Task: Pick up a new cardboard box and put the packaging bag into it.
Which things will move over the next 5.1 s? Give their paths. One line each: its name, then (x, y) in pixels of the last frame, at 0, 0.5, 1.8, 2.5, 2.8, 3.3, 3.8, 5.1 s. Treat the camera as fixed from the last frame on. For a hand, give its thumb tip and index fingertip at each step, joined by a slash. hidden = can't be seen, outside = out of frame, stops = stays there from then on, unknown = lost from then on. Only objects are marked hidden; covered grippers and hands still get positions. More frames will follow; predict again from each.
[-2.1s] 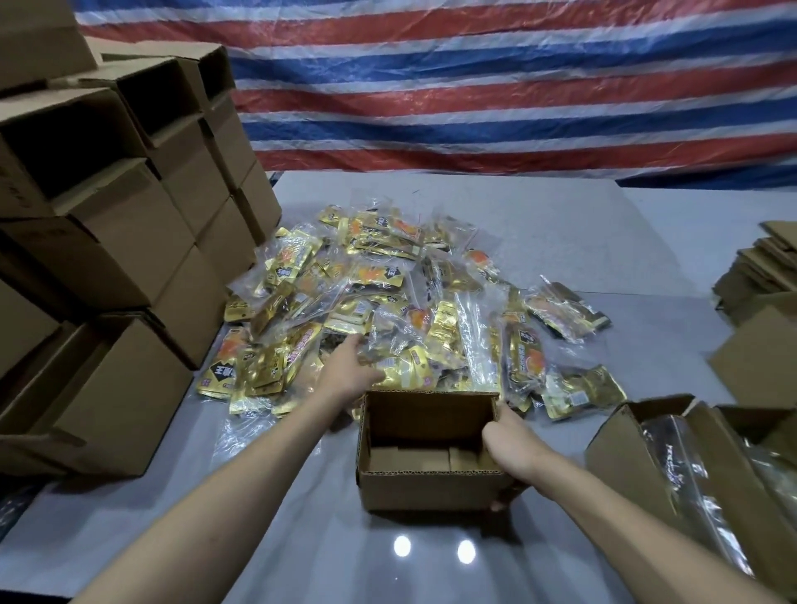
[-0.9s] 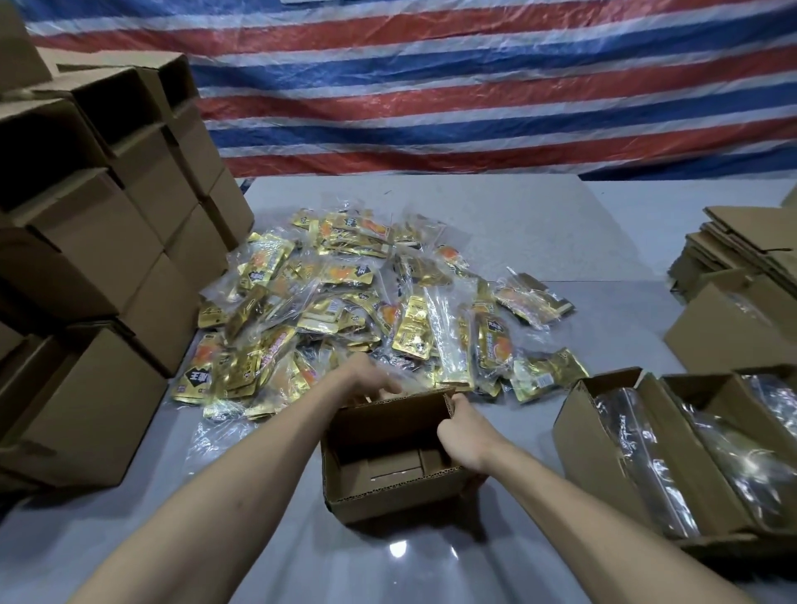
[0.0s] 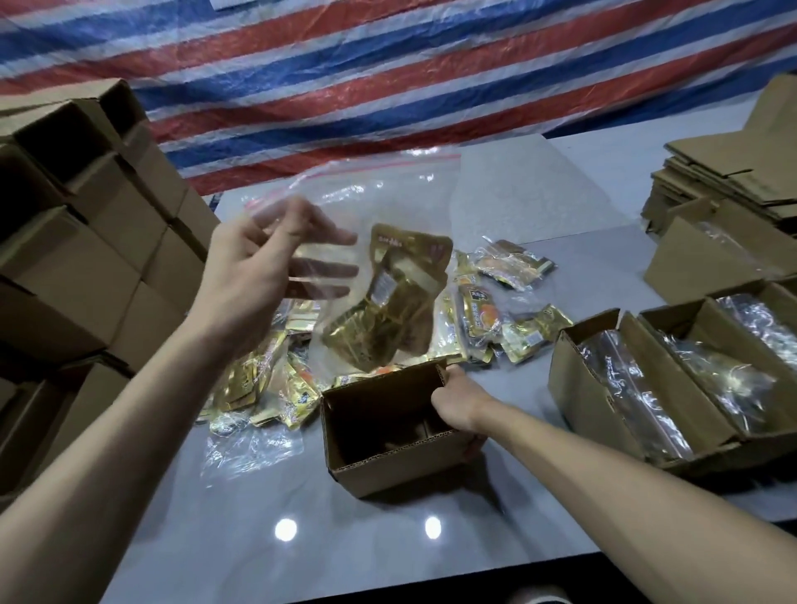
open cardboard box: (396, 430) (401, 433) (400, 430) (394, 421) (398, 422) (391, 415) stops
clear zip bag of gold packets: (380, 274) (378, 361) (405, 400) (423, 404) (416, 413) (390, 403) stops
left hand: (304, 200)/(332, 234) (335, 296)/(355, 322) (352, 384)/(353, 389) (417, 402)/(409, 415) (406, 391)/(403, 437) (379, 462)/(362, 440) (388, 491)/(383, 454) (381, 449)/(363, 413)
right hand: (442, 398)/(440, 381) (455, 396)/(444, 388) (457, 410)/(444, 397) (454, 404)/(440, 399) (446, 403)/(443, 398) (429, 334)/(433, 345) (445, 351)/(464, 342) (464, 250)/(478, 251)

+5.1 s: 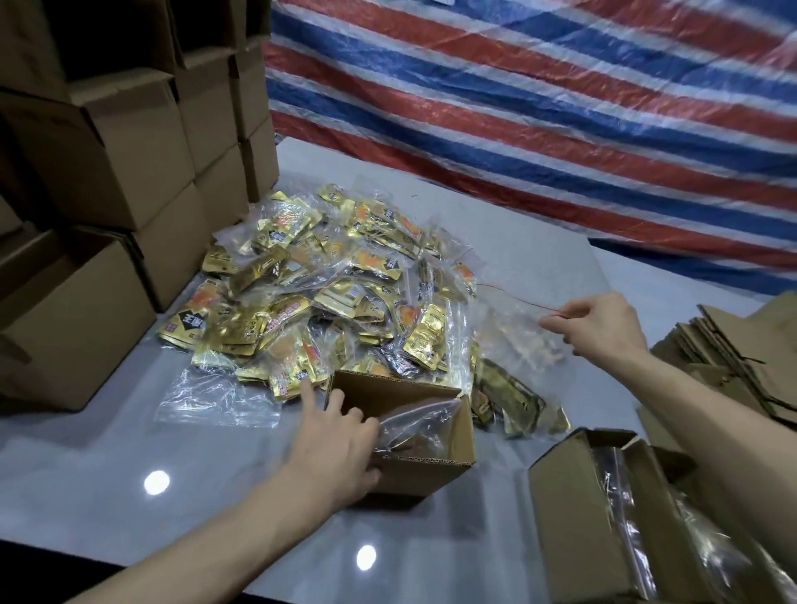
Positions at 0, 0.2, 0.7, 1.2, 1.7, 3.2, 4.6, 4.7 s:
open cardboard box: (398, 433) (396, 439) (397, 443) (396, 442) (397, 443) (392, 443) (454, 462) (473, 456)
clear zip bag of gold packets: (517, 367) (514, 365) (494, 282) (419, 353) (411, 376) (403, 427) (494, 438) (494, 438)
left hand: (377, 467)/(369, 422) (404, 475)/(410, 419) (414, 492)/(423, 455) (408, 473)/(407, 450) (388, 462)/(413, 431) (363, 406)/(354, 383) (425, 450)/(429, 437) (427, 452)/(444, 437)
right hand: (536, 317)/(548, 325) (542, 313)/(552, 320) (556, 234)/(559, 237) (484, 286)/(487, 291) (456, 323)/(464, 324) (411, 401)/(417, 393) (464, 484)/(483, 494) (484, 475)/(511, 493)

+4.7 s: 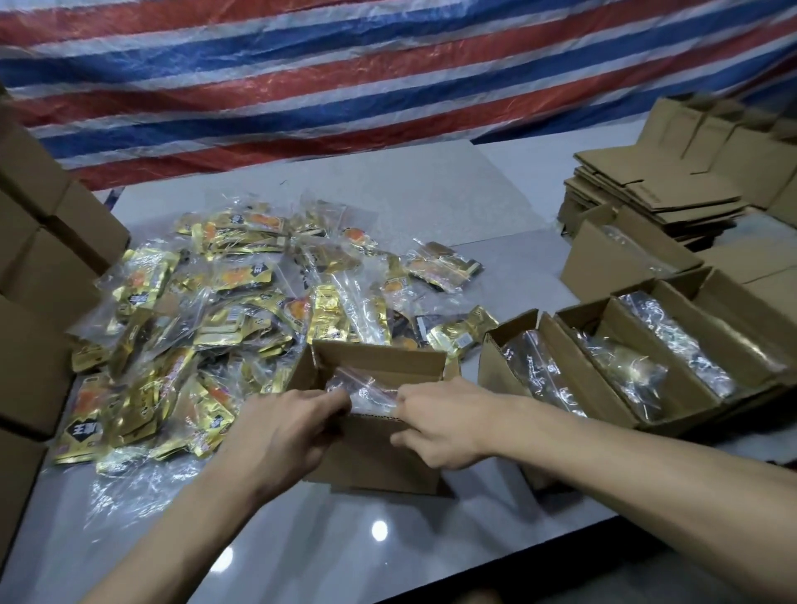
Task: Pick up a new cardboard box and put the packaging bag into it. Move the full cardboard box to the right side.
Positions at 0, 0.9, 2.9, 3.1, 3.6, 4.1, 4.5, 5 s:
open cardboard box: (376, 417) (534, 224) hidden hidden hidden hidden hidden hidden
clear zip bag of gold packets: (364, 392) (527, 205) hidden hidden hidden hidden hidden hidden
left hand: (331, 438)/(337, 416) (481, 273)/(483, 219) unknown
right hand: (391, 430)/(428, 429) (527, 247)/(532, 250) unknown

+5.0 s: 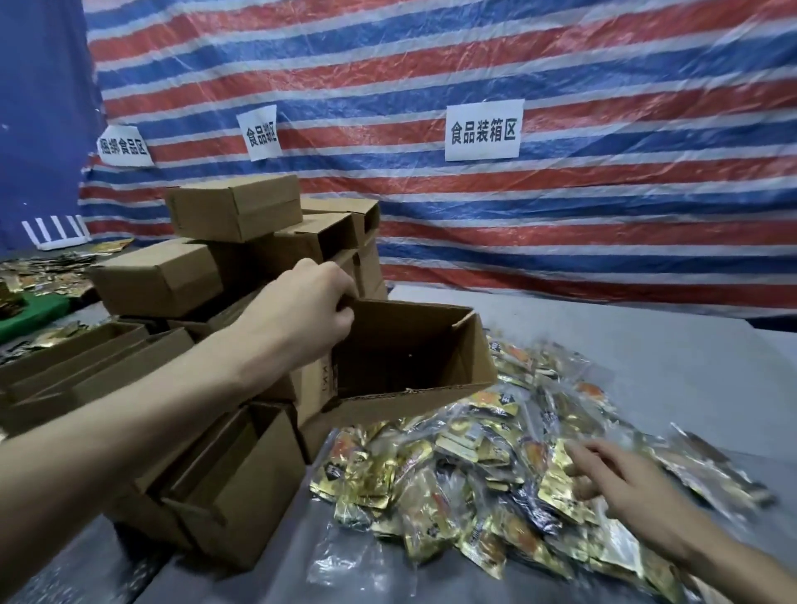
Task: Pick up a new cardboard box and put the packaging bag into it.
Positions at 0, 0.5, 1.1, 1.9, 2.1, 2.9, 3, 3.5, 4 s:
open cardboard box: (386, 367) outside outside outside outside stops
clear zip bag of gold packets: (361, 554) (361, 554) (361, 554) (365, 564) stops
left hand: (353, 302)/(362, 305) (488, 512)/(485, 520) (494, 559)/(495, 597) outside outside (397, 603)/outside (390, 592)/(387, 600) outside outside
right hand: (570, 439)/(556, 448) (616, 572)/(615, 569) outside outside outside outside stops

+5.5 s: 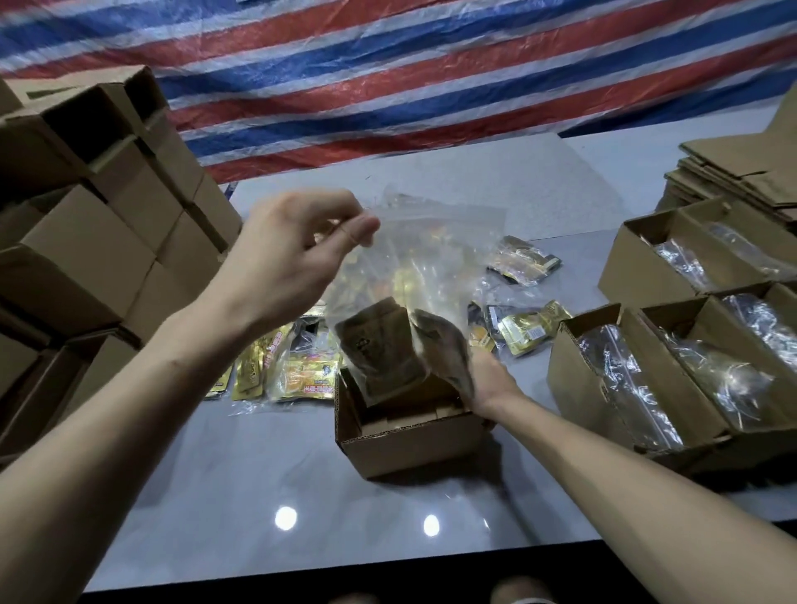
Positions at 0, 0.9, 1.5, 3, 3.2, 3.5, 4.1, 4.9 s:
open cardboard box: (411, 426) (401, 424) (401, 424) (404, 419) (398, 413) (398, 413) (411, 408) (416, 402)
clear zip bag of gold packets: (411, 311) (395, 369) (385, 379) (395, 405) (386, 402) (391, 404) (401, 407) (411, 396)
left hand: (373, 217)/(369, 243) (375, 315)/(372, 328) (372, 346)/(371, 358) (364, 383)/(358, 385) (352, 379)/(354, 377) (425, 396)/(396, 410) (398, 438)/(407, 416) (412, 431)/(407, 411)
right hand: (440, 369)/(455, 369) (433, 278)/(428, 265) (413, 332)/(414, 338) (422, 370)/(415, 363) (394, 441)/(420, 415) (424, 434)/(425, 416) (406, 442)/(413, 422) (436, 322)/(458, 328)

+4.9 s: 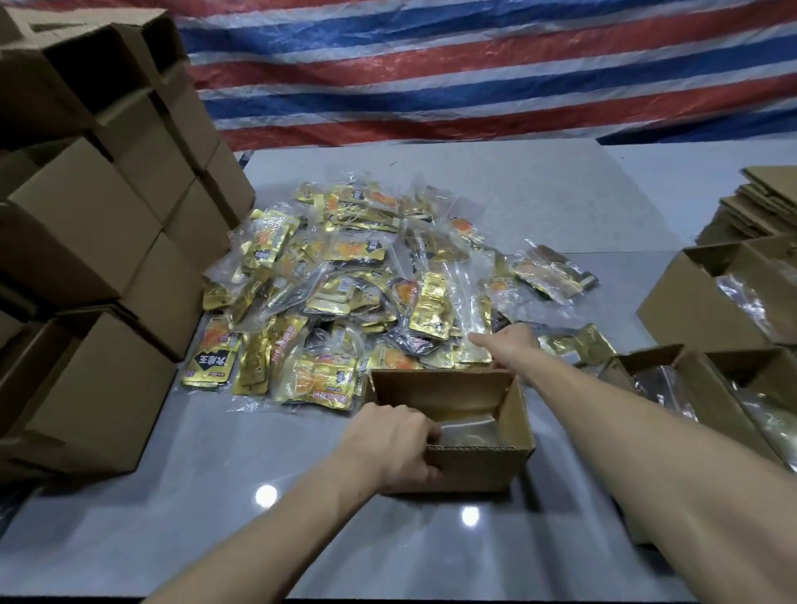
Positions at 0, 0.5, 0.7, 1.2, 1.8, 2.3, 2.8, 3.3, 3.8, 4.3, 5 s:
open cardboard box: (448, 431) (456, 420) (455, 422) (450, 425) (455, 461) (455, 461) (455, 461) (455, 461) (455, 461) (446, 446) (451, 437)
clear zip bag of gold packets: (447, 308) (452, 301) (473, 294) (491, 263) (480, 239) (445, 295) (460, 363) (460, 419) (454, 426) (442, 417) (446, 409)
left hand: (438, 461)/(432, 435) (442, 451)/(430, 439) (445, 452)/(431, 435) (472, 468)/(439, 407) (404, 214)/(358, 175) (361, 181)/(382, 216) (399, 237)/(415, 263) (398, 349)/(406, 375) (398, 385)/(396, 402) (399, 386)/(401, 379) (441, 409)/(421, 398)
right hand: (467, 336)/(491, 345) (513, 287)/(512, 315) (528, 250)/(517, 266) (528, 206)/(513, 227) (542, 127)/(521, 165) (529, 185)/(515, 205) (550, 253)/(532, 272) (519, 356)/(520, 382) (503, 391)/(499, 393) (434, 424)/(466, 425) (422, 470)/(444, 410)

